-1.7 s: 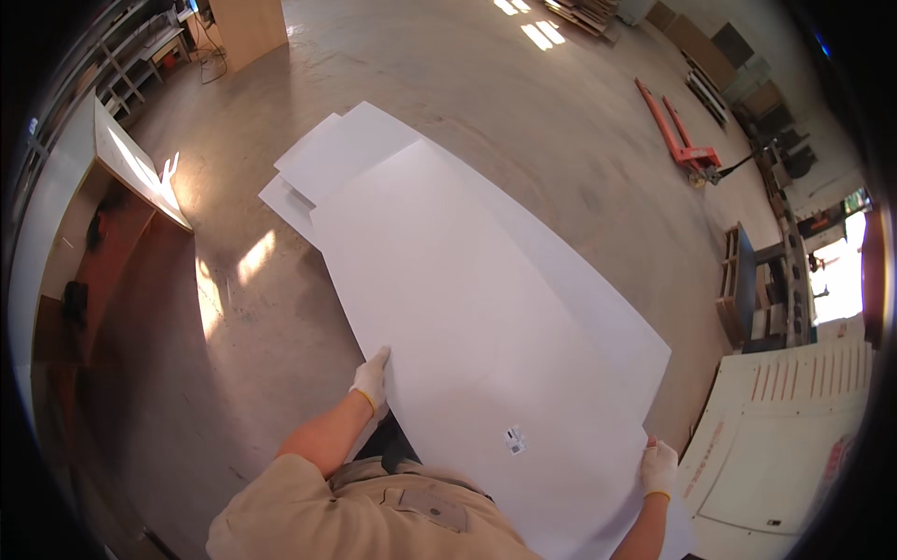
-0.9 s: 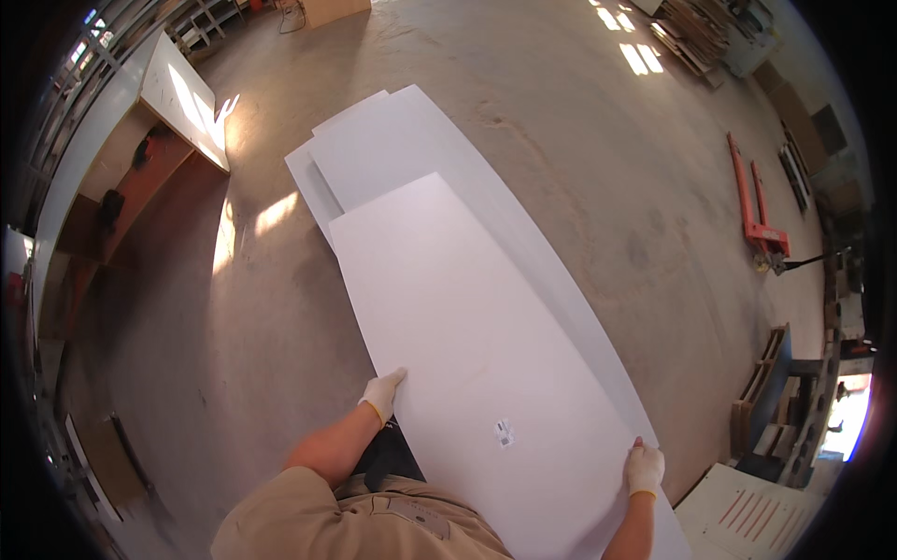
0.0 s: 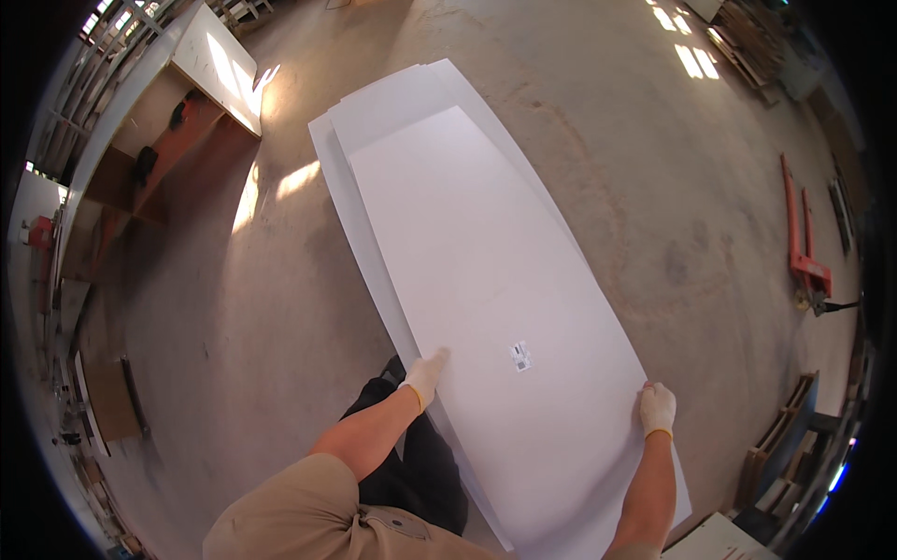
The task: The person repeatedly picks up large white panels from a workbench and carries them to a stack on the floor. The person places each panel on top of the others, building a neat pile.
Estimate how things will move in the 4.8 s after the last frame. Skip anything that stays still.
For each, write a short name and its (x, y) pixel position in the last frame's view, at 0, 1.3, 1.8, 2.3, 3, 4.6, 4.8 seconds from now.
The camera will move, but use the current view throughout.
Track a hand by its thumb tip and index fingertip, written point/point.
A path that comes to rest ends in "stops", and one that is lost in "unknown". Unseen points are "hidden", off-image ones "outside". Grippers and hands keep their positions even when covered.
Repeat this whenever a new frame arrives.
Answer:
large white panel with label: (505, 319) (73, 227) stops
left hand: (442, 348)/(444, 363) (322, 372)/(322, 386) (229, 402)/(233, 405) (176, 376)/(180, 382) (146, 364)/(151, 367) (116, 340)/(121, 339) (114, 336)/(119, 338)
right hand: (648, 384)/(648, 392) (310, 537)/(314, 494) unknown

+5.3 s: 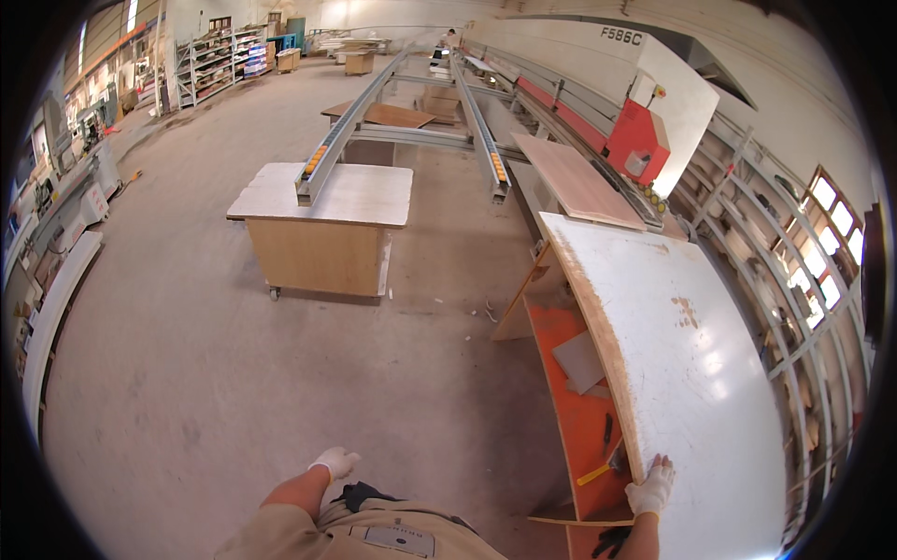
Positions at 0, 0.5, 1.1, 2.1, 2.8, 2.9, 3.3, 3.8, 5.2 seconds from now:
left hand: (359, 456)/(351, 468) (361, 458)/(354, 467) (361, 459)/(354, 470) (359, 464)/(350, 475) (400, 448)/(390, 452) (405, 443)/(396, 446) (446, 453)/(440, 453) (406, 435)/(401, 436) (407, 463)/(398, 465)

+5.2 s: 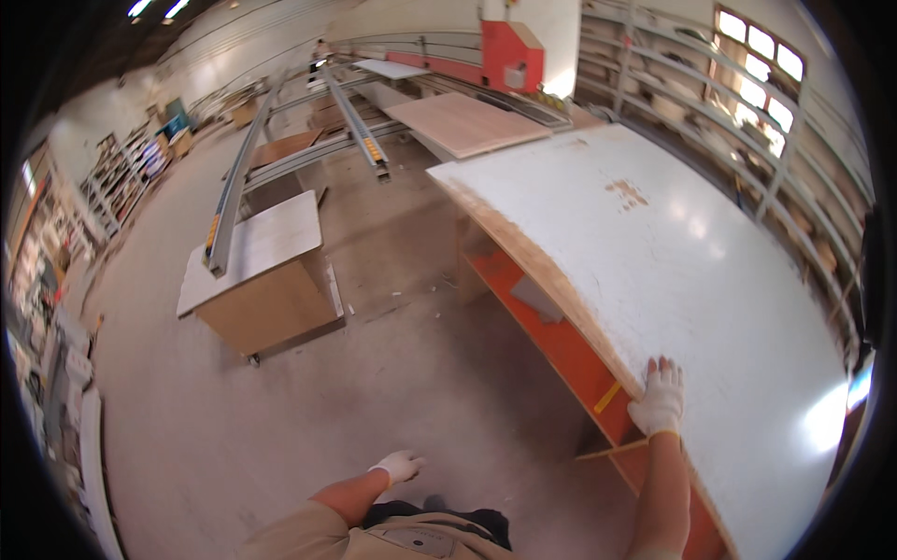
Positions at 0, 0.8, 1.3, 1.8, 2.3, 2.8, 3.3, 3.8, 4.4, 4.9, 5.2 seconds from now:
large white panel with label: (390, 69) (390, 69) (390, 69) (390, 69) (390, 69) (390, 69) (390, 69) (390, 69) (521, 87) (519, 80) (551, 88)
left hand: (423, 462)/(418, 467) (428, 470)/(422, 478) (420, 477)/(413, 484) (427, 475)/(418, 483) (424, 476)/(416, 479) (424, 476)/(416, 475) (413, 465)/(413, 472) (506, 262)/(515, 272) (556, 187)/(564, 199) (555, 183)/(566, 187) (558, 176)/(570, 182)
right hand: (633, 403)/(656, 361) (637, 405)/(662, 364) (638, 405)/(661, 363) (641, 404)/(663, 363) (642, 402)/(665, 362) (645, 403)/(666, 363) (638, 412)/(662, 367) (626, 432)/(658, 391) (668, 404)/(680, 384) (677, 280)/(680, 284) (693, 266)/(686, 276)

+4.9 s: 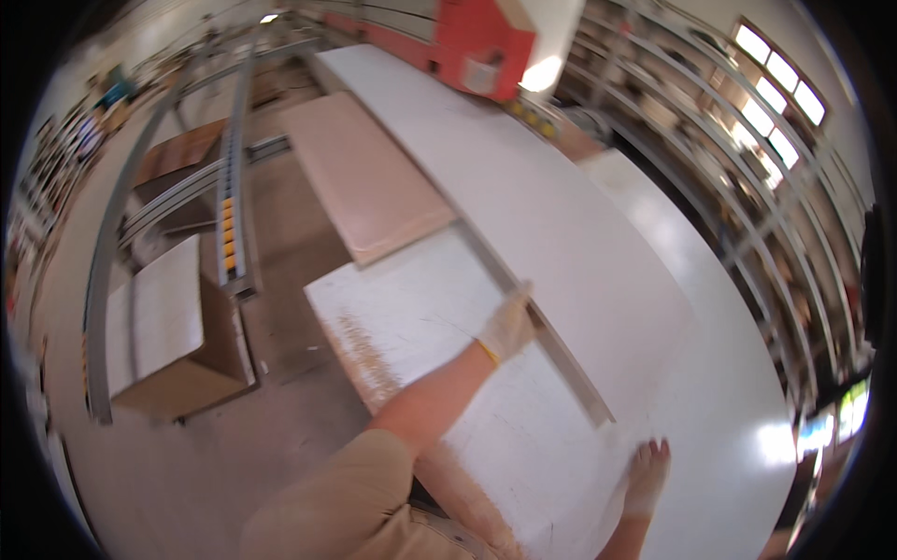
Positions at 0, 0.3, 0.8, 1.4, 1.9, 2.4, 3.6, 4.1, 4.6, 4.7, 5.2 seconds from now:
large white panel with label: (505, 189) (594, 238) (646, 323) (728, 529) (700, 503) (651, 512) outside outside hidden hidden hidden
left hand: (529, 288)/(544, 284) (536, 285)/(554, 290) (572, 320)/(574, 322) (619, 402)/(618, 398) (651, 475)/(648, 474) outside outside outside outside outside outside
right hand: (659, 451)/(661, 439) (684, 425)/(671, 422) (708, 457)/(694, 463) (717, 498)/(706, 499) (721, 536)/(710, 536) unknown

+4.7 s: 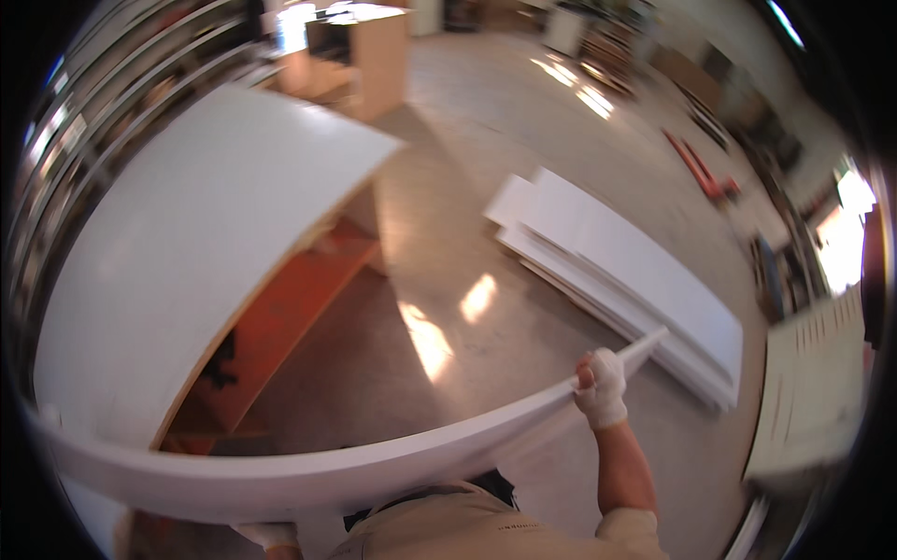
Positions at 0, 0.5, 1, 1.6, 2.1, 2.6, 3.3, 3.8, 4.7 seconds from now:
large white panel with label: (364, 473) (481, 460) (632, 367) (705, 392) (702, 320) (706, 319) (672, 318) (684, 312) (664, 291)
left hand: (229, 502)/(244, 476) (345, 387)/(338, 401) (595, 303)/(598, 311) (689, 306)/(687, 318) (657, 335)/(645, 355) (675, 342)/(664, 362) (653, 333)/(649, 344) (644, 371)/(632, 381) (657, 386)/(655, 398)
right hand: (572, 368)/(581, 372) (717, 435)/(702, 437) (759, 422)/(750, 430) (770, 359)/(769, 359) (767, 358)/(766, 363) (761, 345)/(759, 348) (724, 338)/(722, 339) (716, 356)/(717, 349) (703, 366)/(699, 369)

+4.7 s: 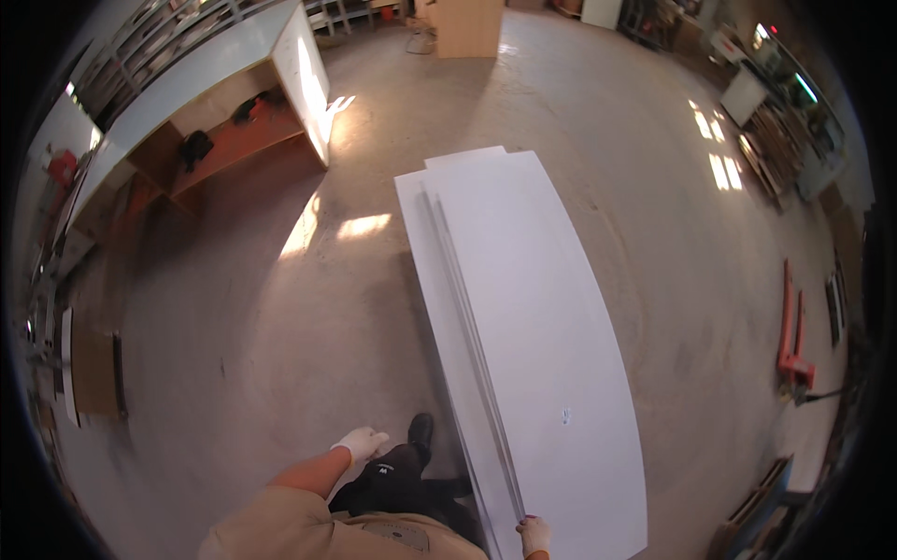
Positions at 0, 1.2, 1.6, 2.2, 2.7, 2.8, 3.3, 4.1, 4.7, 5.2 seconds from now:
left hand: (388, 435)/(379, 445) (280, 373)/(290, 377) (258, 363)/(262, 367) (115, 306)/(114, 315) (70, 258)/(71, 262) (107, 281)/(111, 289) (142, 302)/(149, 309) (122, 254)/(126, 262) (74, 219)/(74, 220) (82, 209)/(82, 211)
right hand: (528, 516)/(524, 513) (317, 195)/(318, 196) (273, 223)/(279, 225) (212, 199)/(215, 199) (132, 210)/(134, 212) (119, 198)/(119, 199) (115, 168)/(117, 164) (118, 165)/(118, 162) (118, 158)/(119, 155) (123, 155)/(125, 150)

